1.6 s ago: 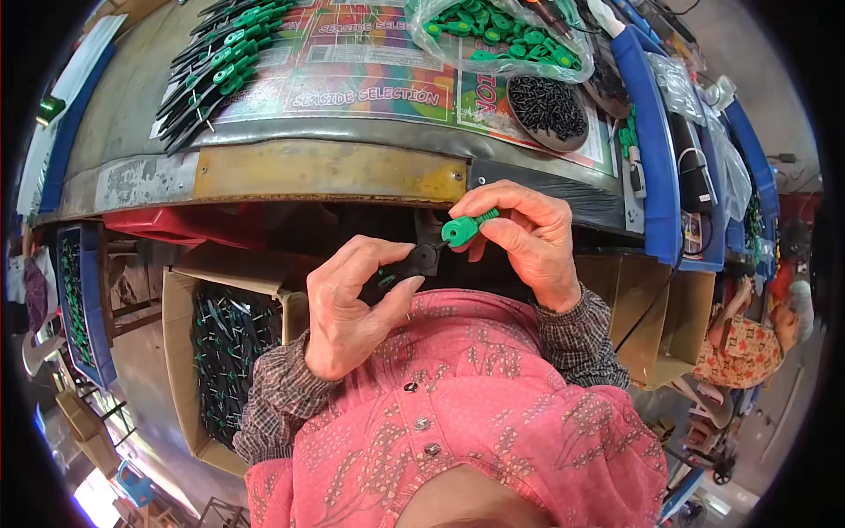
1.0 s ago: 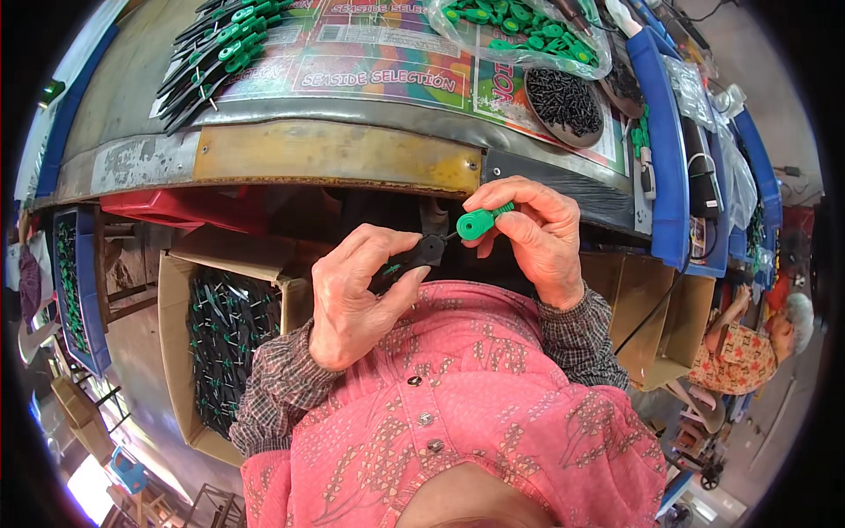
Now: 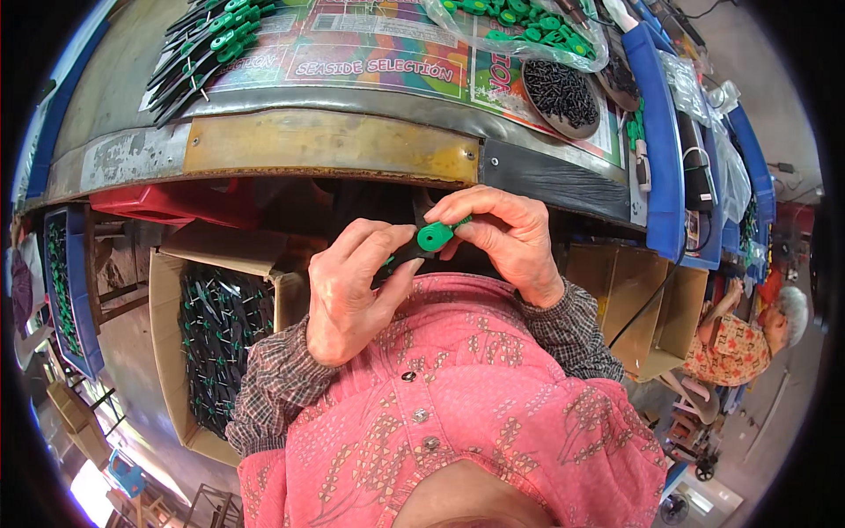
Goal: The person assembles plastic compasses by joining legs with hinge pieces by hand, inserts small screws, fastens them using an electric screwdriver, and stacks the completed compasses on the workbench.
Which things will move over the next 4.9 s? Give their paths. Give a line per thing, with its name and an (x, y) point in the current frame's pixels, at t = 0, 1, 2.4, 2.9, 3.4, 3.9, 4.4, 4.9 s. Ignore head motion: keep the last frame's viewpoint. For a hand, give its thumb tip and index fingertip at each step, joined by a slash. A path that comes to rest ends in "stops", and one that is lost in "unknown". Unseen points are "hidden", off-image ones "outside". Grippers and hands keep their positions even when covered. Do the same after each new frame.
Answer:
green plastic hinge piece: (438, 235) (431, 228) (405, 224) (407, 210) (411, 197) (412, 191) (395, 156) (398, 158)
black compass legs: (400, 255) (396, 254) (392, 267) (390, 266) (397, 256) (398, 250) (386, 223) (387, 225)
left hand: (408, 267)/(411, 231) (408, 259)/(408, 228) (397, 248)/(403, 241) (395, 238)/(401, 225) (403, 226)/(407, 211) (404, 219)/(408, 208) (386, 193)/(390, 177) (390, 194)/(394, 176)
right hand: (460, 226)/(448, 218) (428, 238)/(421, 220) (401, 204)/(403, 219) (457, 192)/(461, 173) (554, 139)/(570, 116) (559, 133)/(568, 125) (492, 165)/(496, 157) (408, 186)/(415, 174)

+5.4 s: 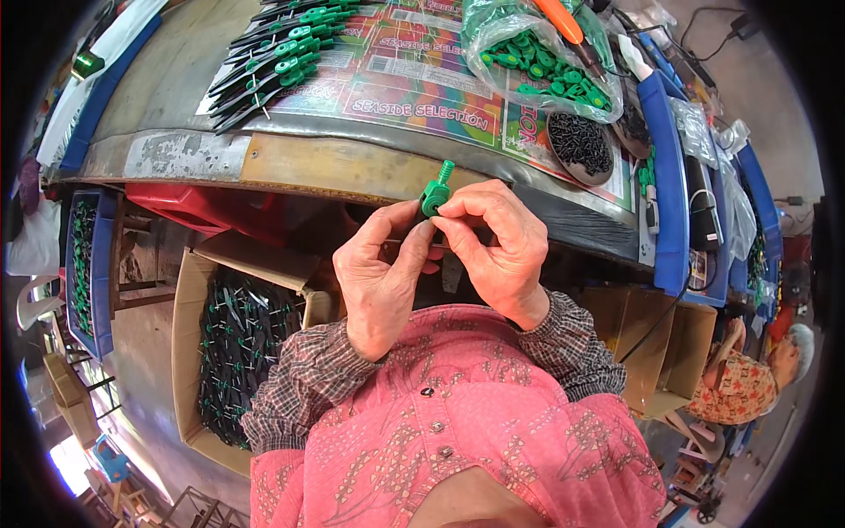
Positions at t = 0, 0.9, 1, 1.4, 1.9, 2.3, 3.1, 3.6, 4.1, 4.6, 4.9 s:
green plastic hinge piece: (437, 194) (433, 191) (432, 188) (442, 197) (450, 190) (404, 155) (316, 101) (310, 91) stops
black compass legs: (420, 240) (414, 237) (412, 234) (421, 242) (413, 229) (368, 189) (288, 118) (281, 104) (280, 102) (281, 101) (267, 120)
orange and black electric screwdriver: (565, 26) (565, 26) (565, 26) (565, 26) (565, 26) (565, 26) (565, 26) (565, 26) (547, 8) outside (620, 27)
left hand: (430, 227)/(429, 206) (425, 224)/(424, 206) (423, 222)/(420, 201) (432, 230)/(434, 217) (423, 239)/(408, 203) (377, 201)/(370, 163) (293, 127)/(290, 103) (284, 118)/(285, 93) (284, 113)/(284, 95) (285, 112)/(284, 97) (344, 154)/(350, 138)
right hand: (443, 219)/(453, 209) (432, 214)/(447, 209) (430, 210)/(445, 206) (434, 216)/(435, 207) (435, 205)/(442, 205) (436, 191)/(438, 180) (438, 200)/(434, 188) (544, 61)/(550, 56) (545, 16)/(561, 7) outside outside

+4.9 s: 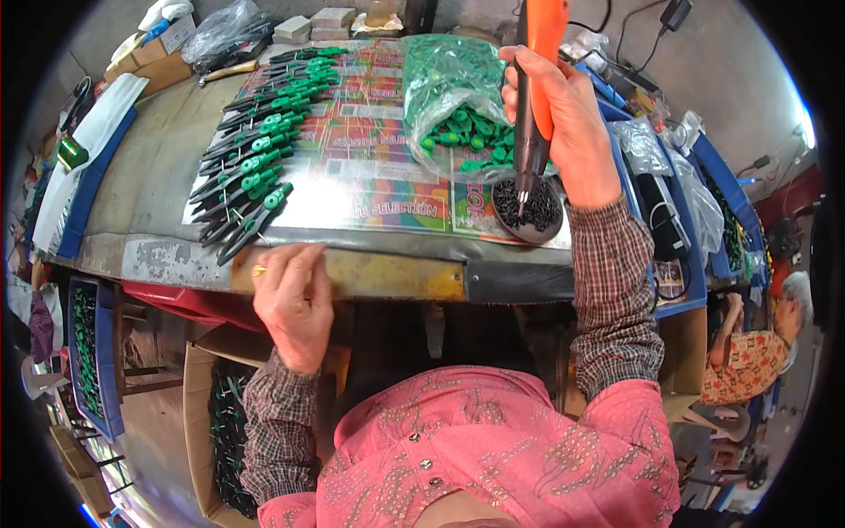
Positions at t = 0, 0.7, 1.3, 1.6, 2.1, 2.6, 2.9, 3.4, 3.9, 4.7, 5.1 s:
orange and black electric screwdriver: (537, 86) (504, 254) (497, 257) (495, 257) (492, 257) (491, 257) (490, 258) stops
left hand: (316, 261)/(318, 248) (460, 344)/(442, 320) (453, 341)/(434, 321) (451, 340)/(433, 321) (451, 340)/(435, 323) (451, 340)/(437, 324) (451, 341)/(439, 326) (446, 334)/(445, 331) (445, 332)/(447, 325) stops
right hand: (522, 52)/(505, 59) (515, 218)/(488, 211) (509, 219)/(488, 215) unknown

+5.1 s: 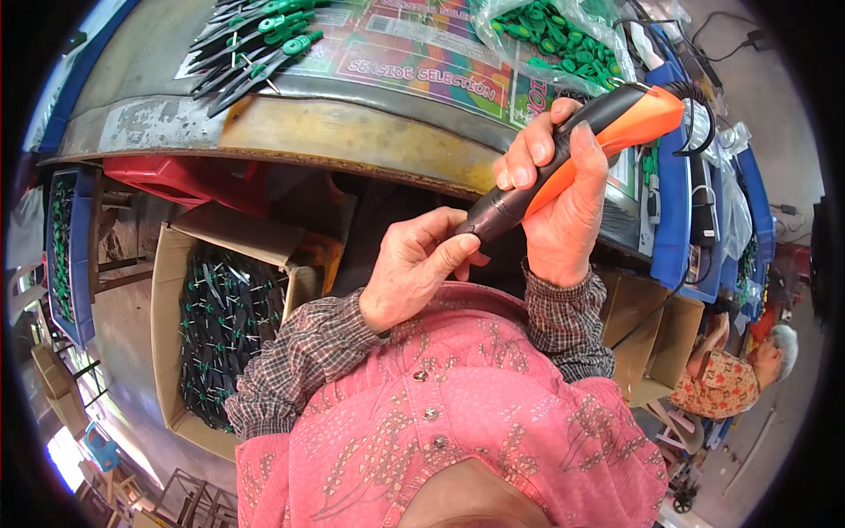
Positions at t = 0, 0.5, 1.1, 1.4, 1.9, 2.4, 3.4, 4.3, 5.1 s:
green plastic hinge piece: (298, 44) (298, 44) (298, 44) (298, 44) (298, 44) (298, 44) (304, 44) (335, 72) (440, 179)
black compass legs: (251, 78) (251, 78) (251, 78) (251, 78) (251, 78) (251, 78) (276, 61) (296, 95) (419, 251)
orange and black electric screwdriver: (572, 154) (579, 160) (568, 129) (573, 134) (562, 148) (555, 149) (577, 140) (609, 142) (664, 188)
left hand: (475, 239)/(482, 230) (474, 246)/(483, 240) (434, 242)/(445, 207) (421, 222)/(432, 195) (480, 246)/(467, 196) (484, 252)/(472, 203) (292, 79)/(285, 57) (313, 97)/(298, 82) (433, 202)/(431, 206)
right hand: (585, 127)/(565, 109) (604, 158)/(564, 113) (638, 137)/(518, 103) (647, 142)/(519, 106) (646, 145)/(510, 120) (644, 132)/(515, 108) (555, 180)/(509, 110) (513, 170)/(528, 112) (618, 189)/(610, 118)

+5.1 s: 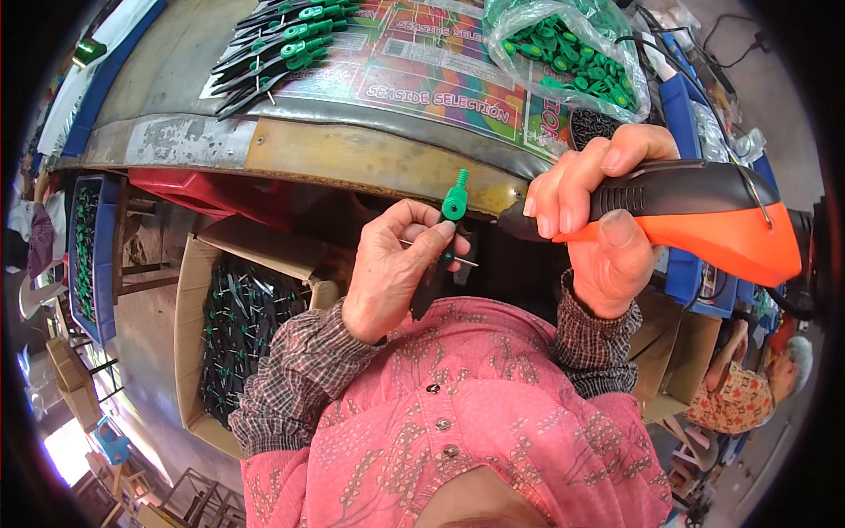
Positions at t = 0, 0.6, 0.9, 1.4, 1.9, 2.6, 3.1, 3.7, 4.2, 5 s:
green plastic hinge piece: (456, 201) (456, 193) (450, 178) (472, 177) (474, 179) (466, 181) (466, 181) (463, 179) (460, 182) (470, 187)
black compass legs: (434, 271) (430, 227) (417, 199) (434, 171) (429, 175) hidden hidden hidden hidden hidden
orange and black electric screwdriver: (660, 215) (656, 189) (663, 187) (665, 183) (647, 164) (626, 141) (625, 135) (628, 109) (625, 107) (606, 77)
left hand: (448, 224)/(446, 228) (443, 223)/(434, 210) (430, 217)/(419, 186) (436, 198)/(447, 165) (442, 205)/(453, 172) (446, 202)/(452, 180) (452, 207)/(443, 195) (450, 202)/(444, 196) (451, 202)/(443, 197) (448, 205)/(445, 188)
right hand: (612, 220)/(610, 146) (621, 194)/(603, 126) (619, 188)/(605, 128) (635, 181)/(614, 128) (637, 167)/(602, 106) (614, 141)/(576, 88) (585, 249)/(563, 112) (504, 100)/(535, 77) (497, 105)/(525, 84) (697, 147)/(509, 56)

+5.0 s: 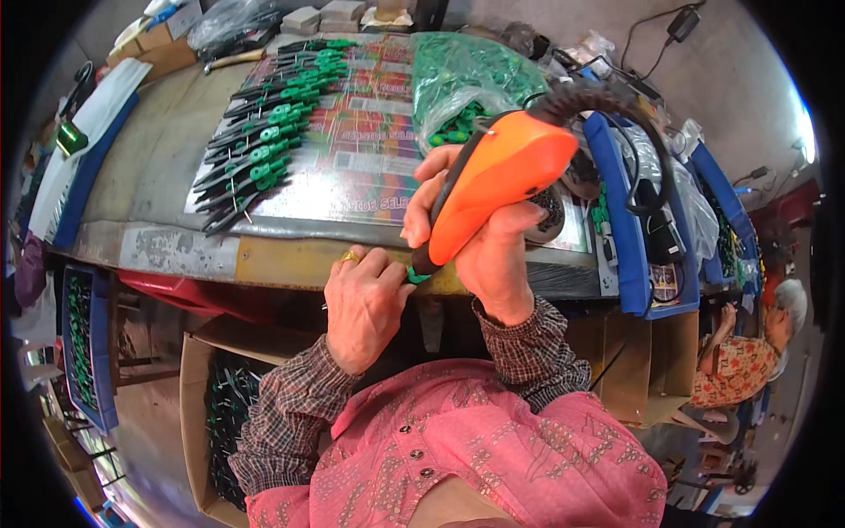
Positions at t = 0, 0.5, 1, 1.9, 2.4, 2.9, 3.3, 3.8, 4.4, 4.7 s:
green plastic hinge piece: (416, 276) (420, 276) (415, 274) hidden hidden (418, 272) (420, 271) (418, 275) (405, 290) (403, 294)
black compass legs: hidden hidden hidden hidden hidden hidden hidden (392, 287) (378, 318) (373, 320)
orange and black electric screwdriver: (488, 182) (479, 176) (521, 194) (517, 192) (525, 195) (532, 201) (534, 199) (546, 215) (528, 216) (523, 196)
right hand: (551, 224)/(423, 173) (502, 215)/(419, 160) (424, 257)/(433, 198) (418, 236)/(433, 195) (424, 220)/(440, 195) (439, 234)/(447, 194) (567, 236)/(457, 156) (543, 258)/(480, 178) (518, 240)/(492, 188) (586, 211)/(477, 165)

